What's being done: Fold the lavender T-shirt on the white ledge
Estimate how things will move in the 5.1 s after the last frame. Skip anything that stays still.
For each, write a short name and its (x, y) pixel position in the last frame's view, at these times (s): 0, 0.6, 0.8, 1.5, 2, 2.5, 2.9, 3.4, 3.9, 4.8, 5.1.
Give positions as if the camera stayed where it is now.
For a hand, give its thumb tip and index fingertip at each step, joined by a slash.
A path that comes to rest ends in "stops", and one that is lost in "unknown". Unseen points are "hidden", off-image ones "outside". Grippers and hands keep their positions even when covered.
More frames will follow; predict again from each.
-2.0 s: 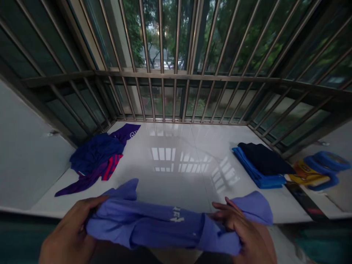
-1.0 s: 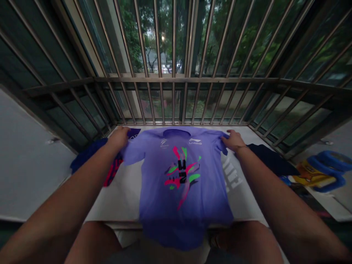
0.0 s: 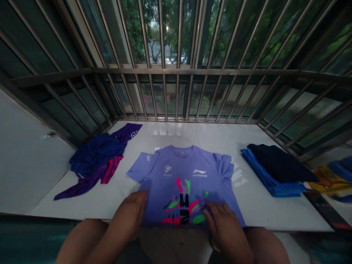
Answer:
left hand: (145, 201)/(151, 194) (140, 169)/(136, 161) (146, 163)/(142, 157) (202, 159)/(201, 151) (194, 153)/(196, 150) (188, 150)/(193, 146) (190, 150)/(194, 149) (194, 151)/(195, 148) (194, 151)/(194, 145) (197, 153)/(198, 148) (197, 153)/(197, 148)
right hand: (204, 211)/(203, 202) (230, 168)/(230, 162) (230, 171)/(233, 169) (232, 172)/(229, 164) (234, 159)/(235, 159) (205, 199)/(199, 197) (207, 208)/(201, 203) (225, 188)/(217, 181) (233, 187)/(230, 183) (226, 206)/(219, 198) (227, 207)/(220, 200)

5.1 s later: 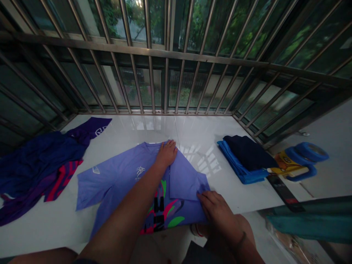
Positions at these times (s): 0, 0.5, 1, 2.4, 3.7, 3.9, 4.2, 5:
lavender T-shirt: (157, 191) (151, 190) (155, 190) (154, 193) (150, 193) (153, 196) (152, 198) (151, 198)
left hand: (176, 149)/(176, 143) (185, 200)/(187, 182) (89, 184)/(76, 189) (94, 209)/(106, 205) (90, 204)/(98, 201) (88, 208)/(98, 200) (87, 204)/(95, 200) (92, 202)/(96, 202)
right hand: (204, 202)/(197, 196) (192, 190)/(196, 173) (195, 187)/(201, 173) (128, 218)/(135, 216) (108, 207)/(114, 200) (114, 231)/(113, 226) (112, 224)/(109, 225) (111, 226)/(109, 226)

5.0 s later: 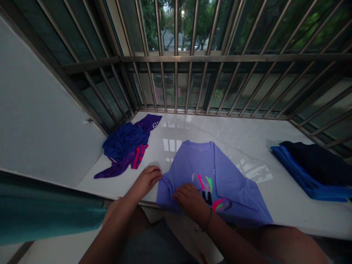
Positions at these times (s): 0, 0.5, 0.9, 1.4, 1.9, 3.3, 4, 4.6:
left hand: (160, 176)/(162, 177) (161, 179)/(170, 172) (158, 188)/(162, 175) (186, 144)/(183, 140) (191, 139)/(186, 137) (180, 152)/(177, 152) (171, 176)/(175, 171) (160, 177)/(160, 175)
right hand: (175, 198)/(174, 197) (173, 200)/(170, 188) (172, 197)/(172, 184) (214, 152)/(212, 153) (211, 140)/(212, 141) (224, 159)/(224, 158) (241, 191)/(229, 186) (255, 191)/(252, 186)

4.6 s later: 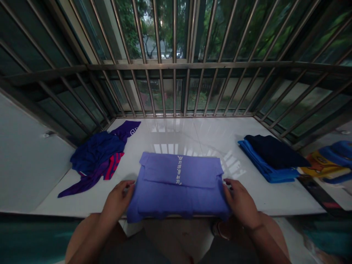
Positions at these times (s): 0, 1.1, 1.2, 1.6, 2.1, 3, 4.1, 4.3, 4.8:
lavender T-shirt: (179, 187) (182, 185) (182, 186) (184, 184) (182, 185) (182, 185) (180, 195) (180, 186) (180, 173)
left hand: (133, 184)/(135, 182) (152, 173)/(152, 167) (156, 190)/(157, 181) (153, 198)/(157, 190) (152, 177)/(155, 176) (141, 220)/(142, 210) (124, 212)/(128, 206) (130, 188)/(132, 186) (147, 165)/(143, 159)
right hand: (223, 184)/(222, 180) (216, 152)/(217, 152) (215, 154)/(216, 153) (208, 152)/(208, 151) (179, 177)/(177, 177) (236, 216)/(230, 207) (244, 206)/(237, 201) (238, 185)/(234, 183) (214, 163)/(216, 157)

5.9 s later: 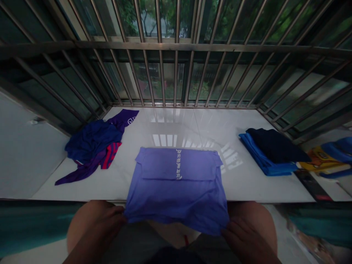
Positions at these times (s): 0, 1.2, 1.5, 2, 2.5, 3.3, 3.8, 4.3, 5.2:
lavender T-shirt: (178, 188) (180, 186) (180, 183) (180, 182) (179, 182) (176, 193) (177, 194) (177, 196) (177, 173)
left hand: (122, 221)/(123, 221) (132, 212)/(134, 204) (128, 211)/(125, 209) (139, 216)/(136, 198) (130, 210)/(132, 197) (111, 210)/(113, 204) (111, 209)/(114, 204) (109, 213)/(116, 212) (137, 157)/(135, 164)
right hand: (231, 231)/(221, 232) (143, 224)/(144, 208) (144, 213)/(143, 210) (143, 214)/(142, 214) (149, 203)/(146, 197) (243, 214)/(235, 195) (243, 210)/(237, 195) (238, 221)/(230, 219) (223, 164)/(225, 174)

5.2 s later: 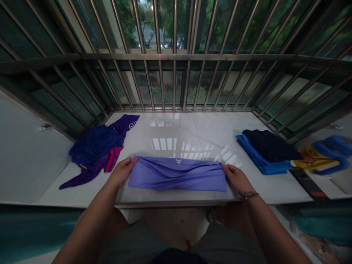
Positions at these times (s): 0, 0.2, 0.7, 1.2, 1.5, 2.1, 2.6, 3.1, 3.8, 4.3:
lavender T-shirt: (178, 175) (178, 176) (178, 176) (181, 182) (180, 183) (181, 181) stops
left hand: (139, 159)/(137, 167) (141, 160)/(136, 168) (135, 178)/(132, 176) (138, 177)/(137, 172) (148, 169)/(147, 169) (147, 164)/(146, 166) stops
right hand: (221, 165)/(224, 175) (221, 166)/(222, 175) (221, 185)/(224, 194) (226, 183)/(225, 179) (210, 173)/(209, 171) (216, 174)/(218, 173) (218, 170)/(222, 171) (220, 175)/(219, 176) (224, 175)/(224, 173) (224, 182)/(230, 180)

